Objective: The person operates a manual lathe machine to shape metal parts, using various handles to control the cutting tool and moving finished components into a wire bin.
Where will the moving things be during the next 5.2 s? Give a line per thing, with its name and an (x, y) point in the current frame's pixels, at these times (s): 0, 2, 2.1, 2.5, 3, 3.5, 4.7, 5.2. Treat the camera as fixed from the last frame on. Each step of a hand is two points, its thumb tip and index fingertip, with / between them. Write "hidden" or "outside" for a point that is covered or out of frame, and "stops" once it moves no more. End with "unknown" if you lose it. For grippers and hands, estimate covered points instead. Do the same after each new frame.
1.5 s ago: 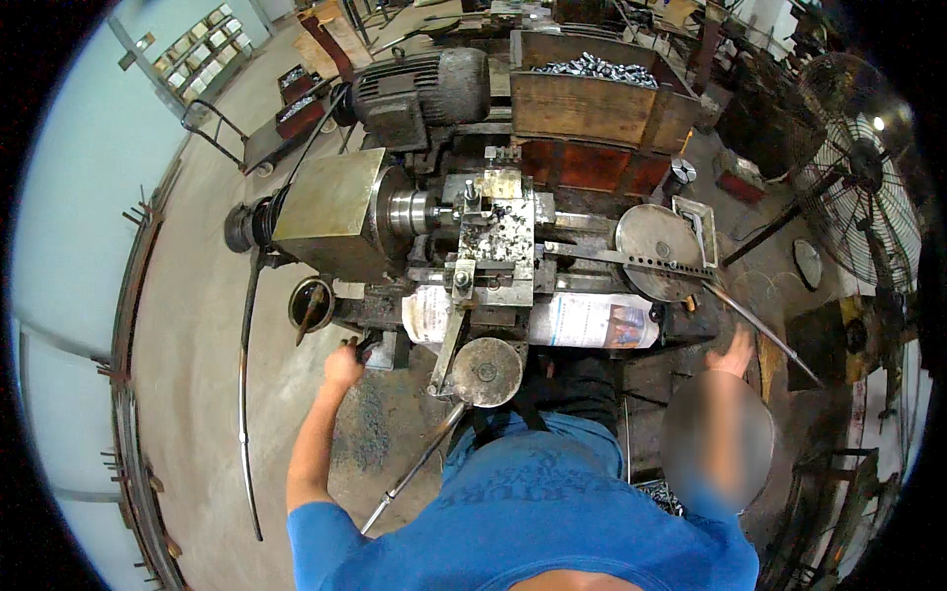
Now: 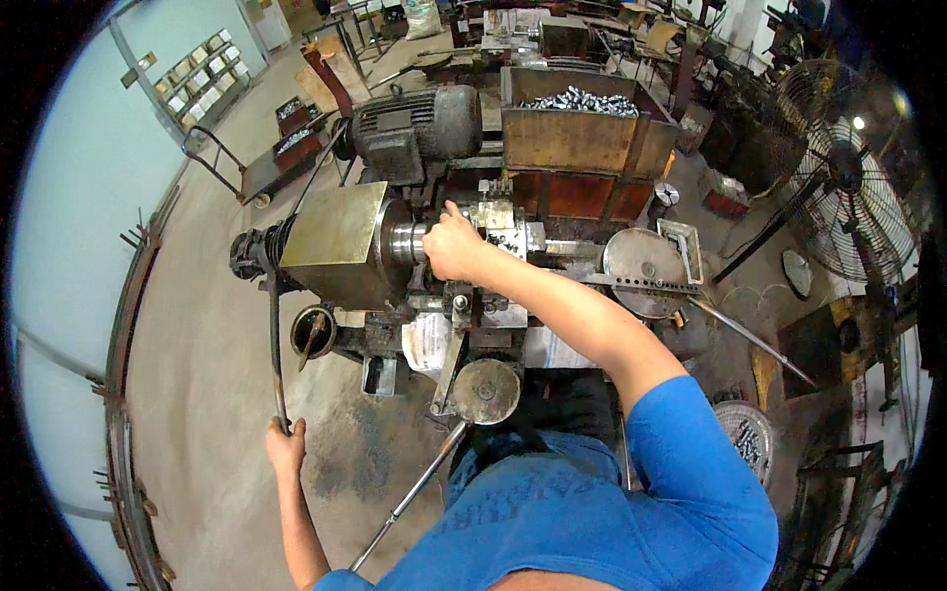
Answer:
long bent clamping lever: (280, 399) (263, 389) (273, 404) (282, 408) (284, 424) (257, 404) (251, 420) (251, 420)
steel carriage lever with large disc: (752, 338) (752, 338) (752, 338) (752, 338) (752, 338) hidden (744, 340) (697, 401)
lathe tool carriage: (500, 241) (500, 241) (500, 241) (500, 241) (500, 241) (500, 241) (500, 241) (490, 270)
small metal workpiece: hidden hidden (730, 397) (519, 265) hidden hidden (437, 246) (437, 246)
left hand: (300, 422)/(287, 427) (276, 411)/(277, 423) (284, 411)/(285, 419) (297, 416)/(293, 417) (304, 446)/(285, 438) (259, 448)/(253, 446) (375, 425)/(368, 410) (441, 476)/(440, 467)
right hand: (444, 262)/(445, 251) (717, 418)/(718, 418) (728, 405)/(725, 399) (540, 310)/(523, 284) (442, 259)/(443, 243) (424, 250)/(427, 241) (754, 357)/(764, 352) (699, 442)/(711, 437)

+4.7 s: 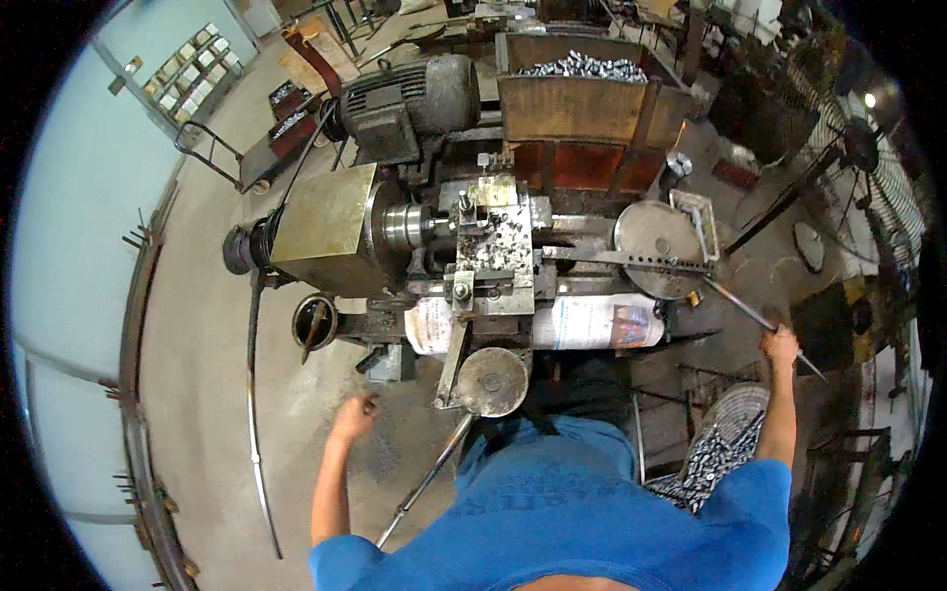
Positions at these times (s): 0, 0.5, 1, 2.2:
steel carriage lever with large disc: (762, 322) (713, 386) (728, 357) (770, 312)
left hand: (383, 411)/(376, 395) (451, 464)/(450, 454) (448, 467)/(448, 457) (384, 367)/(373, 365)
right hand: (771, 340)/(782, 335) (714, 429)/(726, 423) (743, 393)/(756, 380) (686, 327)/(690, 305)

